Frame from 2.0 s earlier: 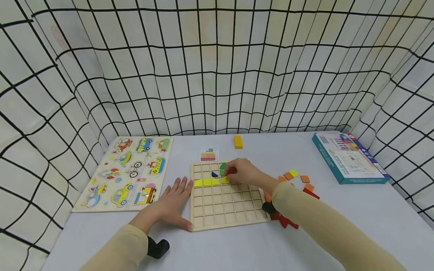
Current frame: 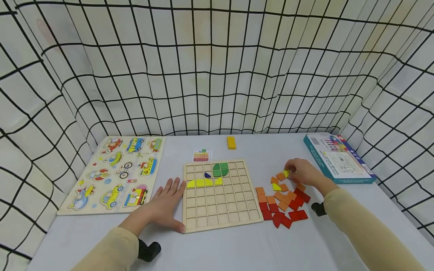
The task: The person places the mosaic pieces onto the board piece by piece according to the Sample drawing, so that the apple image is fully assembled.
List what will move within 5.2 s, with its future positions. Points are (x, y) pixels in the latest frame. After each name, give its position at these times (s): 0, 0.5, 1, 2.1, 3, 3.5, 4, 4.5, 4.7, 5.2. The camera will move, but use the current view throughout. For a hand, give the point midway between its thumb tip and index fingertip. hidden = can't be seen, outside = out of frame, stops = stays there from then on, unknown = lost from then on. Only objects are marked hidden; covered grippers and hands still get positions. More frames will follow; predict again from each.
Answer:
yellow square mosaic tile: (286, 173) (276, 168) (236, 175) (226, 181) stops
yellow rounded mosaic tile: (276, 187) (276, 187) hidden hidden (276, 187) (274, 186) (273, 184) (272, 185) (265, 182) (239, 179)
right hand: (276, 174) (267, 168) (230, 173) (217, 179) (264, 180) (264, 188) (263, 188) (262, 186) (255, 180) (229, 176)

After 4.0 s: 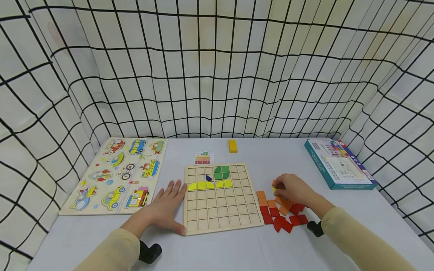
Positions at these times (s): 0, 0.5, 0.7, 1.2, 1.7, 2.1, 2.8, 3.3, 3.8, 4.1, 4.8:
yellow rounded mosaic tile: (274, 187) (273, 189) (266, 185) (240, 182) (237, 183) stops
orange square mosaic tile: (281, 180) (281, 180) (281, 180) (281, 180) (281, 180) (281, 180) (281, 180) (280, 179) (282, 175) (264, 178) (239, 191)
right hand: (264, 192) (264, 189) (257, 183) (231, 179) (227, 181) (227, 180) (267, 177) (271, 180) (271, 175) (255, 176) (230, 187)

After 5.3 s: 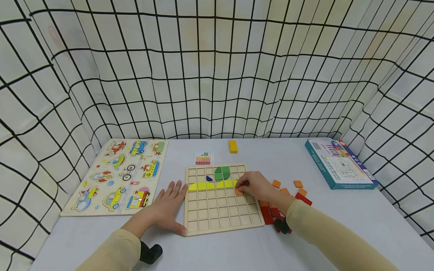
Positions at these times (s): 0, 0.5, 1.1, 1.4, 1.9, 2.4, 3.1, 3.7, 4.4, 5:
orange square mosaic tile: (276, 184) (276, 184) (276, 184) (276, 184) (276, 184) (276, 184) (245, 194) (241, 199) stops
right hand: (229, 188) (234, 184) (233, 183) (239, 179) (270, 183) (266, 184) (239, 191) (232, 197) (252, 191) (252, 193)

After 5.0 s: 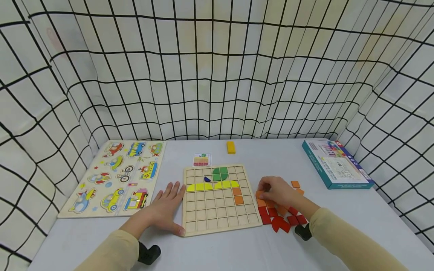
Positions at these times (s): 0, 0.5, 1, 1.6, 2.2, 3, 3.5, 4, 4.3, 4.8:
orange square mosaic tile: (260, 194) (241, 189) (228, 193) stops
orange square mosaic tile: (282, 192) (282, 192) (282, 192) (282, 192) (282, 192) (282, 192) (274, 187) (234, 196) (230, 201) (230, 201)
right hand: (250, 193) (234, 187) (220, 190) (218, 191) (243, 187) (271, 192) (265, 186) (227, 194) (221, 198) (221, 200)

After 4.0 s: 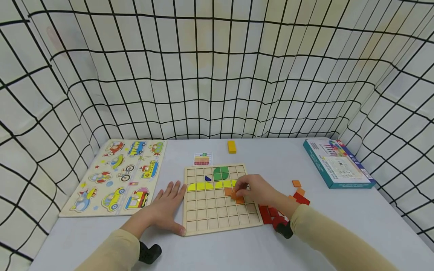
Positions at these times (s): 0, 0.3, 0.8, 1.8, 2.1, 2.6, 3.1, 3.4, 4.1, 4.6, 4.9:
orange square mosaic tile: (296, 184) (296, 184) (296, 184) (296, 183) (296, 183) (294, 181) (253, 178) (229, 186) (220, 193) stops
right hand: (228, 193) (222, 197) (221, 199) (267, 179) (284, 181) (283, 181) (245, 176) (220, 184) (211, 189) stops

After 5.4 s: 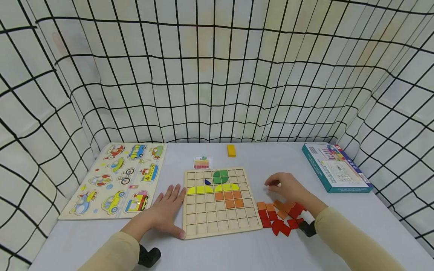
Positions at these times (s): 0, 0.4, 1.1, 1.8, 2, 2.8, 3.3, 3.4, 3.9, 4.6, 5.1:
orange square mosaic tile: (299, 195) (300, 195) (301, 192) (248, 190) (231, 197) (220, 205) stops
right hand: (258, 187) (287, 193) (291, 192) (240, 188) (224, 194) (212, 203) (214, 207) (215, 207) (246, 192) (268, 203) (267, 200)

